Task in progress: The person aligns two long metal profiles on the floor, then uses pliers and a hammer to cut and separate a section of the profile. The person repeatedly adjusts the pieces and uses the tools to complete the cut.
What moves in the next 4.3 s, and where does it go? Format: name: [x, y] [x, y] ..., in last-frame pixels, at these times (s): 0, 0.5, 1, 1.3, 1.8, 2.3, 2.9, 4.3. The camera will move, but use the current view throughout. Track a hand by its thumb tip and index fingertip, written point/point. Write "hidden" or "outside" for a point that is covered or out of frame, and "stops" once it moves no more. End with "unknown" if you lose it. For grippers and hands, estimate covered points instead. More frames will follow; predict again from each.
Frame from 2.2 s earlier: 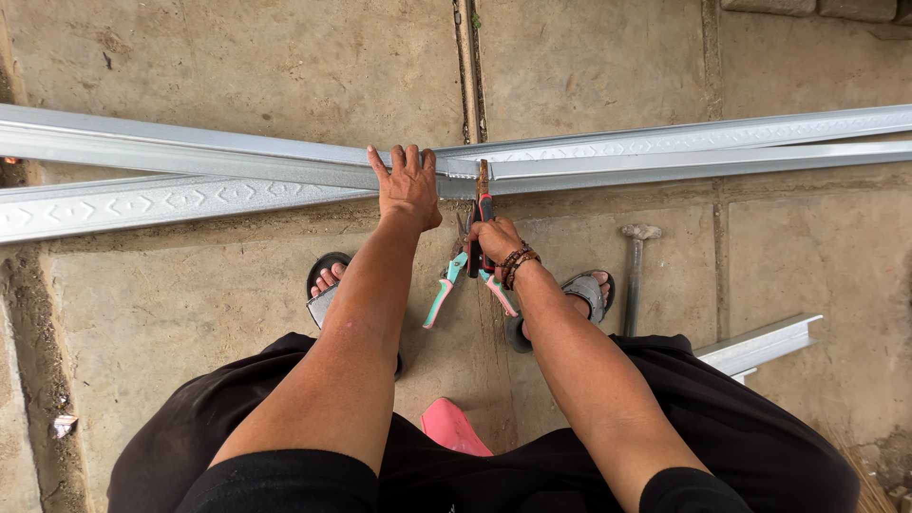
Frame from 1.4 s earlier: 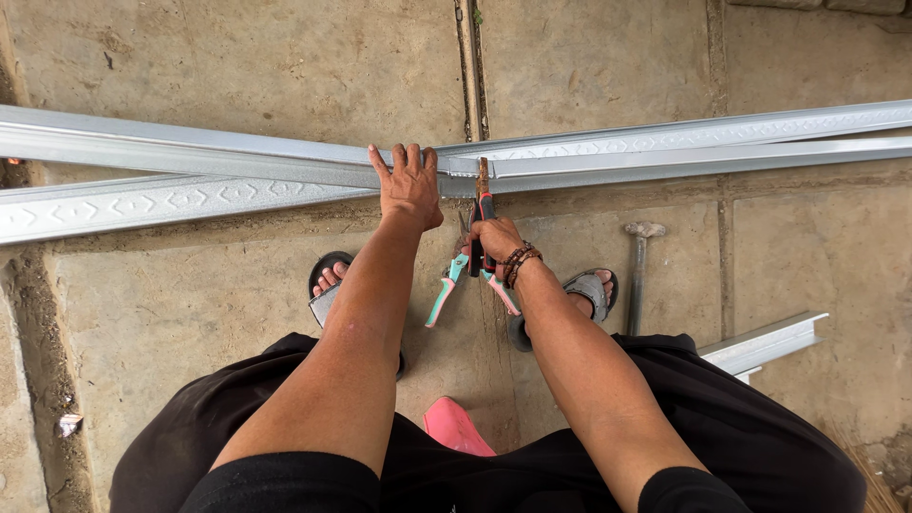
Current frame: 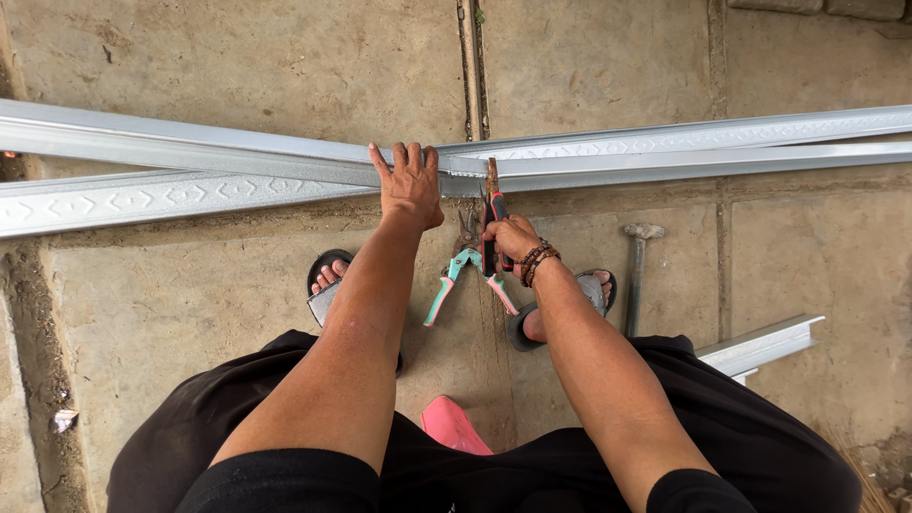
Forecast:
long silver metal profile with a notch: [463, 174] [462, 173] [467, 170] [467, 170] [452, 171] [446, 177] [503, 211] [443, 161]
red and black pliers: [494, 209] [492, 209] [482, 239] [461, 279] [477, 252] [475, 245] [474, 231] [418, 329]
left hand: [427, 210]/[423, 149] [426, 210]/[421, 149] [426, 208]/[422, 148] [422, 206]/[423, 144] [408, 198]/[407, 150] [404, 200]/[398, 143] [429, 209]/[424, 142] [330, 183]/[305, 110]
right hand: [488, 232]/[487, 232] [480, 226]/[477, 235] [476, 265]/[472, 257] [476, 305]/[477, 276] [500, 281]/[514, 258] [497, 271]/[509, 265] [489, 274]/[489, 283] [433, 328]/[436, 309]

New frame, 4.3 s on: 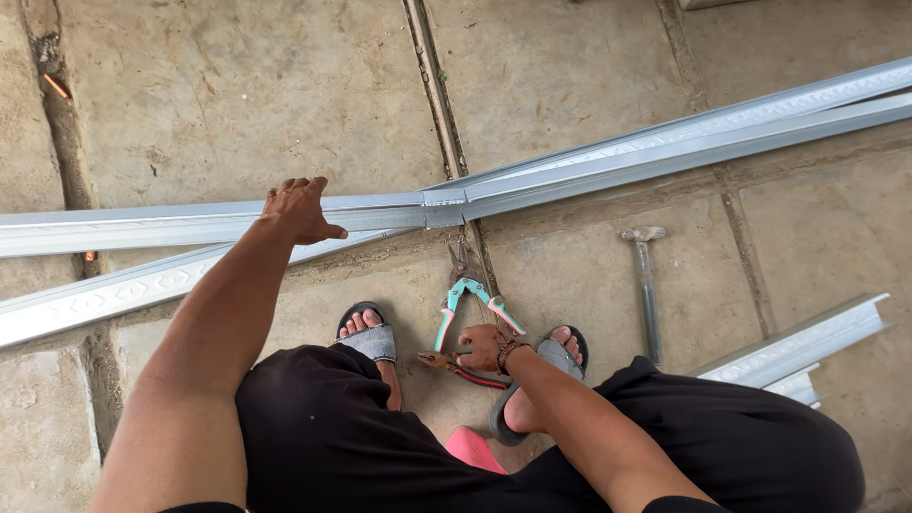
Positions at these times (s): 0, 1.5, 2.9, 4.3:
long silver metal profile with a notch: [443, 205] [467, 195] [449, 215] [478, 203]
red and black pliers: [465, 369] [474, 350] stops
left hand: [344, 239]/[322, 185] [299, 190]/[298, 194] [132, 205]/[129, 226] [212, 248]/[203, 240]
right hand: [461, 362]/[465, 344] [553, 162]/[552, 167] [548, 185]/[546, 186] [559, 154]/[560, 159]

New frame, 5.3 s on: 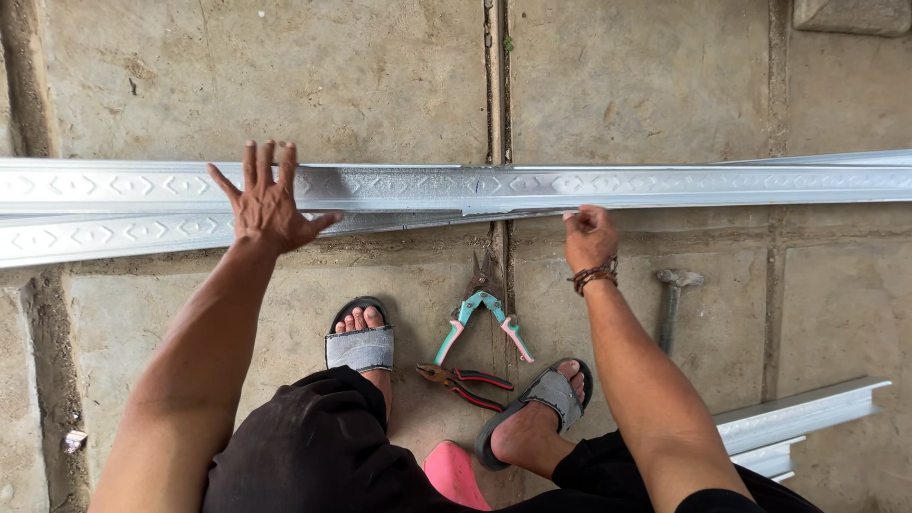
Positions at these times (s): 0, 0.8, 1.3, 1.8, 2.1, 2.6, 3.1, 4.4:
teal and pink tin snips: [482, 304] [482, 299] [495, 289] [494, 275] [491, 254] [529, 239] [525, 239] [514, 277]
left hand: [342, 222]/[292, 146] [312, 221]/[309, 165] [402, 177]/[398, 126] [514, 291]/[461, 263] [527, 268]/[495, 267] [538, 228]/[545, 256] [515, 220]/[532, 239] [538, 263]/[524, 289]
right hand: [565, 218]/[575, 213] [504, 322]/[509, 302] [493, 324]/[533, 302] [508, 323]/[517, 317] [506, 306]/[509, 304] [550, 242]/[548, 256] [524, 216]/[529, 237] [512, 300]/[513, 304]

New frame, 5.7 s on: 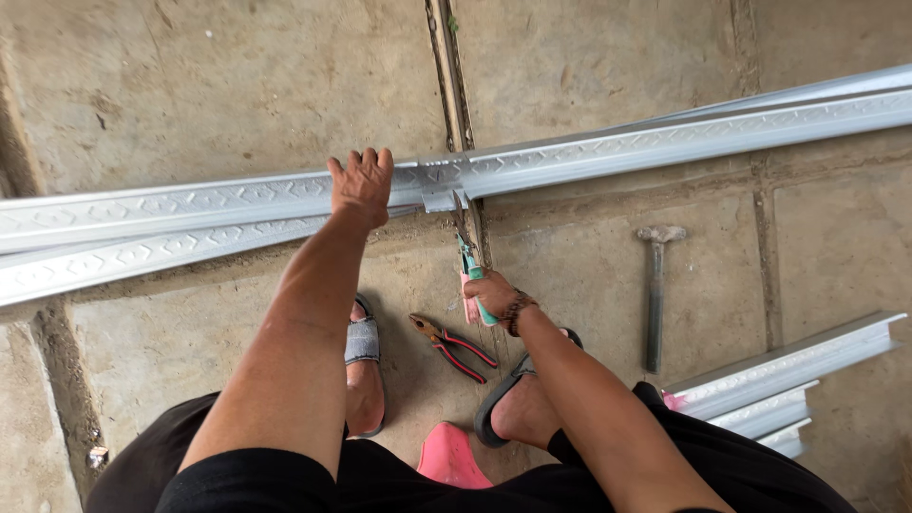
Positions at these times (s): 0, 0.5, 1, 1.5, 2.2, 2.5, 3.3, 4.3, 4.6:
long silver metal profile with a notch: [443, 182] [450, 177] [450, 163] [450, 163] [443, 196] [445, 194] [444, 192] [433, 166] [433, 166]
teal and pink tin snips: [469, 264] [459, 257] [466, 238] [472, 239] [461, 285] [462, 282] [460, 294] [532, 281] [541, 271]
left hand: [371, 206]/[380, 167] [386, 211]/[391, 145] [445, 207]/[448, 233] [476, 218]/[472, 242] [366, 216]/[371, 165] [373, 222]/[372, 179] [362, 223]/[365, 178] [310, 156]/[315, 121] [172, 94]/[113, 63]
right hand: [463, 285]/[466, 279] [448, 278]/[451, 285] [461, 247]/[457, 259] [471, 246]/[467, 263] [451, 295]/[451, 302] [454, 293]/[455, 297] [450, 314]/[456, 298] [555, 315]/[552, 266] [538, 320]/[552, 262]

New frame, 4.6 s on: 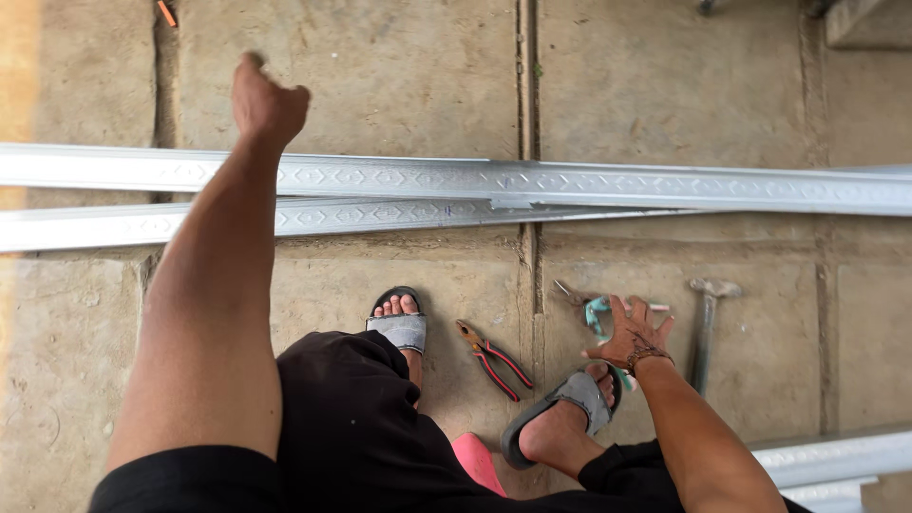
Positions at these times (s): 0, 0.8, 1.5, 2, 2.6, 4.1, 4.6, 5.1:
long silver metal profile with a notch: [510, 181] [422, 197] [422, 233] [474, 252] [485, 257] [497, 246] [445, 243] [412, 235]
left hand: [299, 94]/[259, 64] [172, 191]/[146, 205] [190, 282]/[167, 285] [220, 314]/[199, 309] [226, 274]/[204, 279] [424, 274]/[423, 233] [376, 273]/[367, 231] [365, 269]/[361, 228]
right hand: [588, 355]/[613, 298] [386, 225]/[383, 150] [377, 251]/[369, 197] [420, 271]/[414, 222] [464, 264]/[473, 225] [569, 254]/[579, 242] [552, 261]/[559, 248] [459, 307]/[479, 287]

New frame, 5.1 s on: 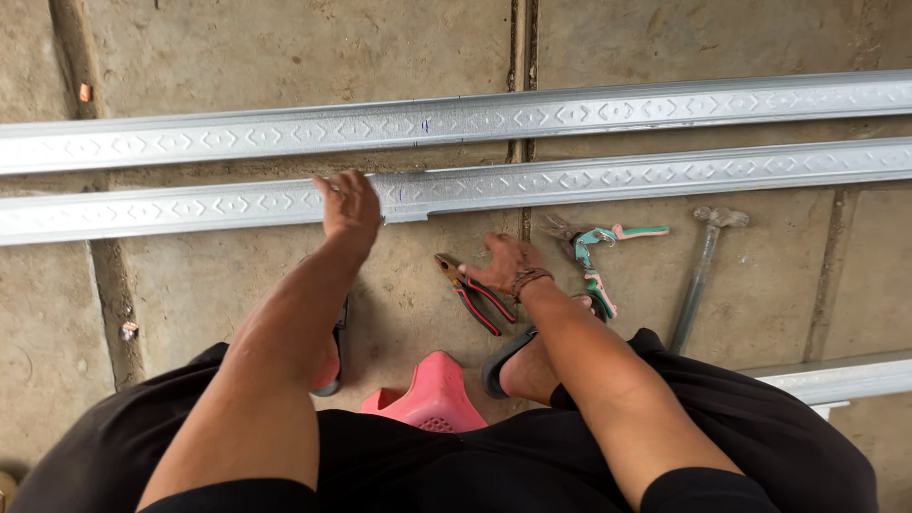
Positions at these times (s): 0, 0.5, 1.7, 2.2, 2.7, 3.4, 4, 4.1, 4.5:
long silver metal profile with a notch: [405, 194] [433, 181] [433, 181] [441, 206] [459, 199] [460, 171] [451, 173] stops
red and black pliers: [473, 291] [476, 277] [514, 283] stops
metal hammer: [701, 278] [701, 278] [767, 234] [793, 269] [616, 293] [461, 282] [456, 229] [449, 253] [454, 214]
pink plastic stool: [432, 399] [448, 421] [480, 429] stops
left hand: [359, 231]/[351, 184] [462, 430]/[475, 396] [336, 165]/[329, 83] [371, 257]/[362, 186] [361, 239]/[337, 177] [355, 203]/[343, 153] [347, 210]/[333, 157] stops
right hand: [464, 270]/[488, 244] [470, 293]/[485, 266] [725, 271]/[755, 260] [744, 275]/[762, 287] [609, 264]/[613, 264] [475, 250]/[488, 278] [471, 221]/[490, 240] [459, 240]/[481, 258] [470, 228]/[486, 241]

